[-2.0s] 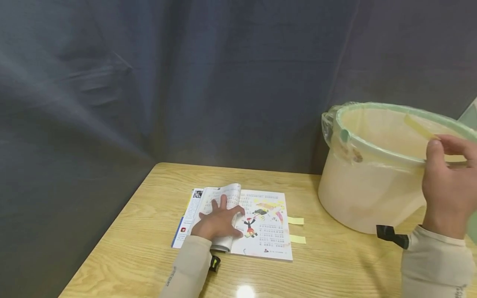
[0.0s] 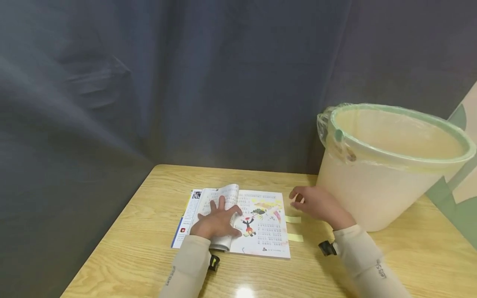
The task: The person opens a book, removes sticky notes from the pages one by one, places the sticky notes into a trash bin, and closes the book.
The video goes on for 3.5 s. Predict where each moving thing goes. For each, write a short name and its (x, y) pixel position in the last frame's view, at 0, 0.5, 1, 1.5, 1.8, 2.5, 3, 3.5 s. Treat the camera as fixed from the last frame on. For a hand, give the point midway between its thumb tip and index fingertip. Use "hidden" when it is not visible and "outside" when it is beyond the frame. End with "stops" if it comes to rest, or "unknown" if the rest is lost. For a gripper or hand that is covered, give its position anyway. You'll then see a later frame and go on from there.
yellow sticky note strip: (293, 219) (293, 219) (291, 219) (288, 218) (289, 218) (288, 208) (286, 205) hidden
right hand: (297, 201) (300, 217) (297, 218) (297, 220) (297, 217) (294, 207) (291, 201) unknown

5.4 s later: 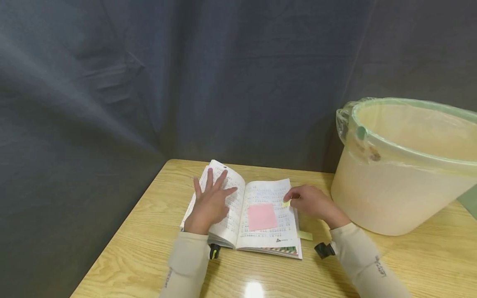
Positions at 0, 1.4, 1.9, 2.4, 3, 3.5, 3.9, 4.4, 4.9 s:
yellow sticky note strip: (287, 204) hidden hidden hidden hidden hidden hidden hidden (300, 213)
pink square sticky note: (262, 217) (262, 217) (262, 216) (260, 212) (265, 209) (268, 206) (272, 203) (279, 200) (287, 195)
left hand: (237, 200) (257, 219) stops
right hand: (294, 202) (283, 211) (273, 218) (271, 218) (279, 215) (285, 213) (289, 209) (293, 204) (298, 197)

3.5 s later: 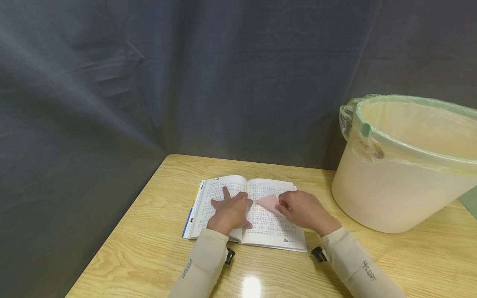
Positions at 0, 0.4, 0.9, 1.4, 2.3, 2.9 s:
pink square sticky note: (269, 203) (273, 200) (280, 197) (289, 192) (304, 165) (323, 146)
right hand: (286, 210) (290, 207) (294, 201) (300, 194) (321, 173) (343, 156)

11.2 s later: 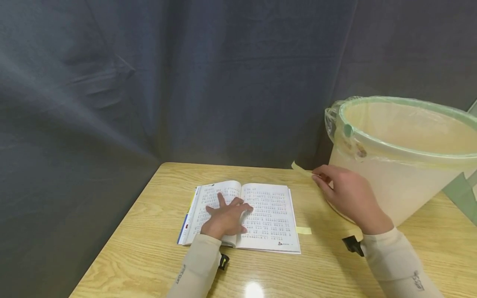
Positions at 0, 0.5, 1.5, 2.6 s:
yellow sticky note strip: (302, 170) (318, 153) (440, 118) hidden
right hand: (319, 180) (337, 165) (454, 128) unknown

